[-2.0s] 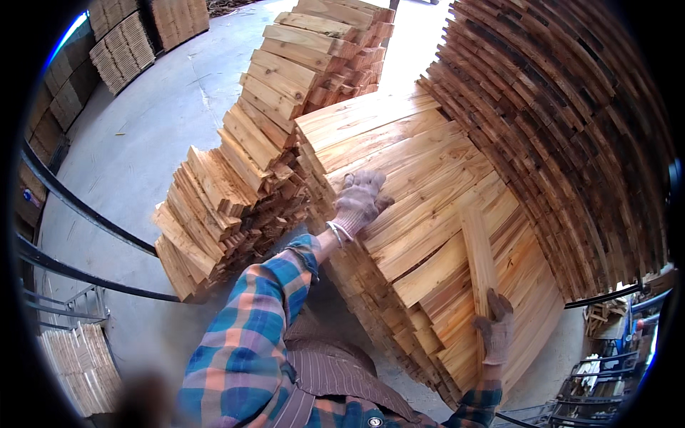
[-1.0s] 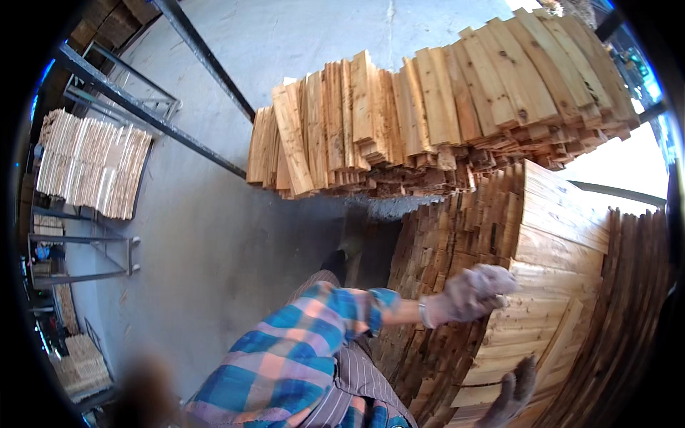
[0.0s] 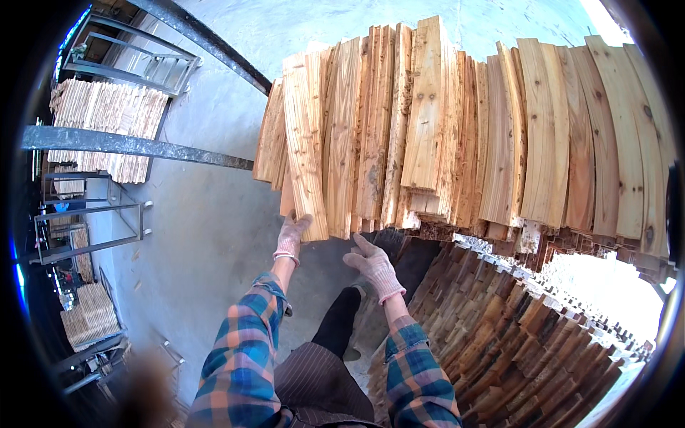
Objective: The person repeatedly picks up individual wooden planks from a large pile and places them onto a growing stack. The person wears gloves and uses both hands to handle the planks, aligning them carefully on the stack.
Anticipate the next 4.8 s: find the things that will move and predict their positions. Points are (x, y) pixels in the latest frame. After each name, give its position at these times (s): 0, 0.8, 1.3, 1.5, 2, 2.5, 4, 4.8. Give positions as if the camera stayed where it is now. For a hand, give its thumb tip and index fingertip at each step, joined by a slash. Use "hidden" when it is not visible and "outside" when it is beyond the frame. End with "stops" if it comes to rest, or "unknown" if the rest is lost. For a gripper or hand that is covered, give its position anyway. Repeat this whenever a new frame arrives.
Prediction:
small bundle of wooden planks: (305, 150) (321, 138) (345, 161) (336, 252) outside outside outside (507, 427)
left hand: (310, 216)/(300, 210) (322, 207)/(319, 199) (307, 209)/(310, 203) (329, 227)/(356, 244) outside outside outside outside
right hand: (347, 260)/(359, 239) (332, 224)/(353, 199) (367, 256)/(357, 250) (344, 368)/(378, 332) outside outside outside outside

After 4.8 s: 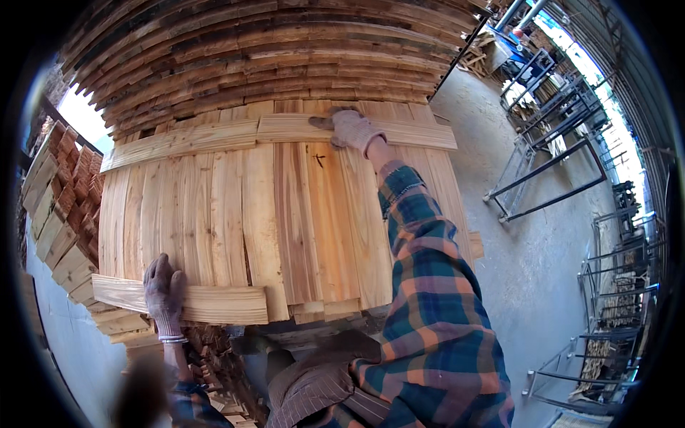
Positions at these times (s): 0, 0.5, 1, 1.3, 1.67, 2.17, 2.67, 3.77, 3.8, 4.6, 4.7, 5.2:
small bundle of wooden planks: (177, 301) (177, 287) (105, 294) stops
wooden plank: hidden hidden hidden hidden hidden hidden hidden hidden hidden (371, 293) (376, 291) (349, 297)
bundle of wooden planks: (145, 361) (145, 361) (145, 361) (145, 361) (145, 365) (139, 376) (150, 380) (124, 264) (139, 254) (153, 230) (162, 223) (156, 238)
left hand: (178, 276)/(165, 258) (195, 258)/(181, 252) (171, 356)/(169, 364) (180, 377)/(183, 386) (170, 360)/(170, 372) (149, 387)/(157, 394) (180, 392)/(194, 385) (122, 265)/(120, 256) (140, 260)/(128, 248) (141, 253)/(136, 243) (143, 249)/(141, 242) (149, 251)/(147, 251)
right hand: (340, 139)/(325, 117) (305, 216)/(292, 183) (237, 347)/(238, 345) (191, 335)/(195, 338) (186, 335)/(190, 336) (163, 368)/(166, 367) (195, 352)/(203, 349) (136, 219)/(145, 201) (159, 207)/(162, 201) (399, 295)/(368, 274) (394, 296)/(364, 275) (299, 283)/(300, 237)

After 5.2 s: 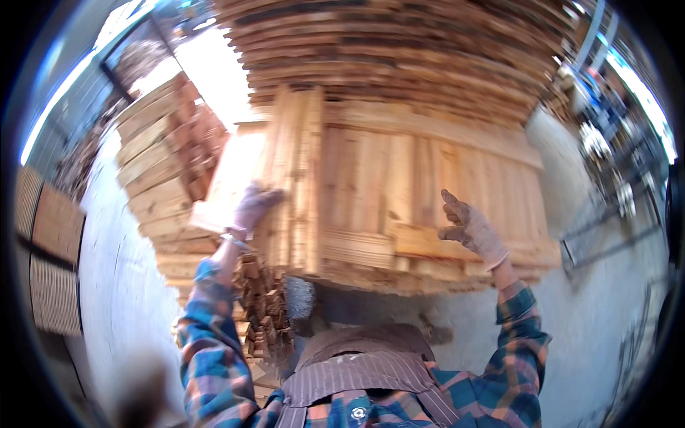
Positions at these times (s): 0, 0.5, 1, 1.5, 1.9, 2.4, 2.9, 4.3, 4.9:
bundle of wooden planks: (291, 180) (292, 177) (281, 186) (287, 188) (299, 187) (287, 189) (313, 189) (286, 170) (286, 173)
reddish wooden plank: hidden hidden hidden (391, 173) (369, 176) (246, 179) (247, 176) (213, 177) (213, 177)
left hand: (278, 191)/(270, 196) (278, 180)/(275, 184) (243, 189)/(240, 183) (253, 190)/(233, 168) (257, 184)/(238, 163) (223, 174)/(231, 170) (228, 169)/(227, 170) (262, 231)/(249, 214) (258, 217)/(238, 208)
right hand: (432, 231)/(435, 196) (312, 173)/(309, 178) (341, 183)/(370, 153) (376, 180)/(407, 145) (344, 174)/(374, 154) (316, 173)/(335, 150) (381, 189)/(389, 172) (286, 251)/(285, 224) (353, 191)/(372, 168)

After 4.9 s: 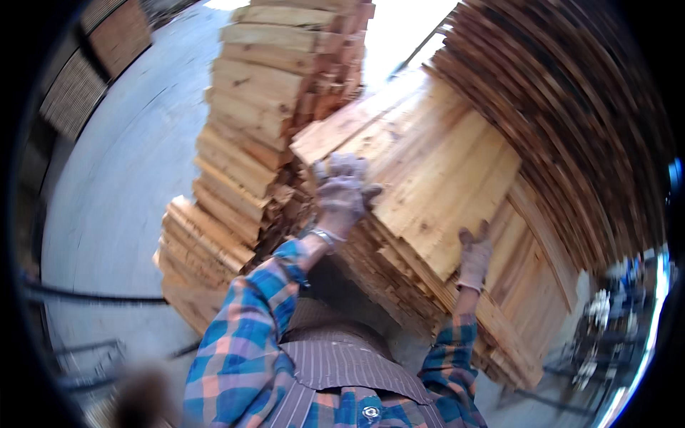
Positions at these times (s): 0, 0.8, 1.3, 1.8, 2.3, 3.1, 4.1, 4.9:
bundle of wooden planks: hidden (206, 234) (207, 233) (206, 233) (218, 252) (282, 239) (522, 327) (524, 337)
left hand: (382, 188)/(367, 161) (245, 277)/(237, 281) (242, 274)/(234, 285) (231, 264)/(233, 267) (259, 297)/(260, 301) (300, 288)/(283, 251) (518, 321)/(511, 299) (444, 344)/(446, 315)
right hand: (466, 232)/(487, 225) (304, 267)/(302, 262) (259, 259)/(261, 261) (255, 252)/(259, 250) (263, 284)/(264, 274) (318, 264)/(313, 233) (538, 327)/(534, 322) (555, 325)/(561, 305)

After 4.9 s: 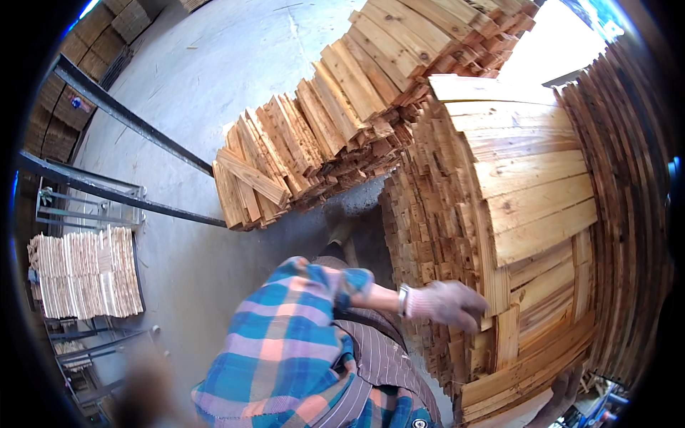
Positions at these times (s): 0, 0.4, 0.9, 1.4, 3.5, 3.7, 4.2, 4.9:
bundle of wooden planks: (294, 134) (294, 134) (299, 126) (297, 126) (315, 161) (318, 176) (441, 99) (544, 293)
left hand: (472, 331)/(484, 305) (304, 191)/(294, 191) (315, 165)/(297, 160) (307, 158)/(288, 160) (325, 214)/(327, 219) (310, 195)/(316, 204) (381, 132)/(381, 134) (546, 261)/(543, 239)
right hand: (563, 376)/(575, 361) (353, 214)/(358, 210) (333, 178)/(335, 175) (333, 181)/(335, 178) (326, 186)/(332, 186) (323, 179)/(321, 185) (454, 130)/(443, 104) (548, 319)/(556, 334)

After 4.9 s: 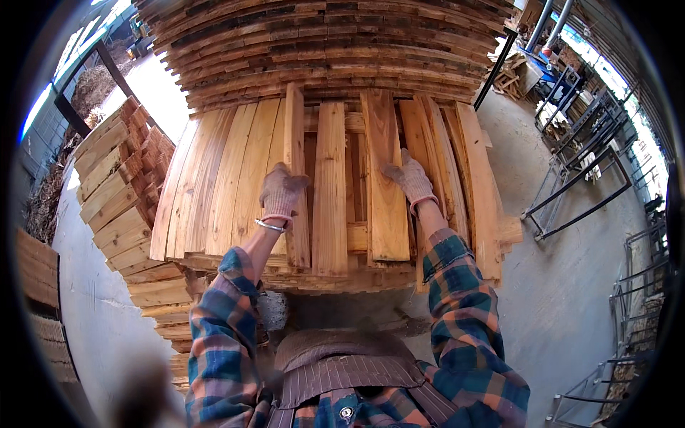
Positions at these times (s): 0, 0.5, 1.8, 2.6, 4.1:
bundle of wooden planks: (455, 182) (455, 182) (455, 182) (458, 191) (423, 137)
bundle of wooden planks: (342, 182) (351, 180) (360, 183) (350, 184) (350, 184)
orange wooden plank: (482, 187) (482, 187) (482, 187) (485, 188) (173, 237)
left hand: (310, 178)/(291, 177) (313, 172)/(299, 162) (284, 190)/(272, 165) (294, 190)/(281, 168) (193, 279)/(189, 273)
right hand: (383, 167)/(411, 150) (383, 165)/(409, 146) (375, 158)/(403, 134) (485, 178)/(483, 172) (237, 229)/(218, 191)

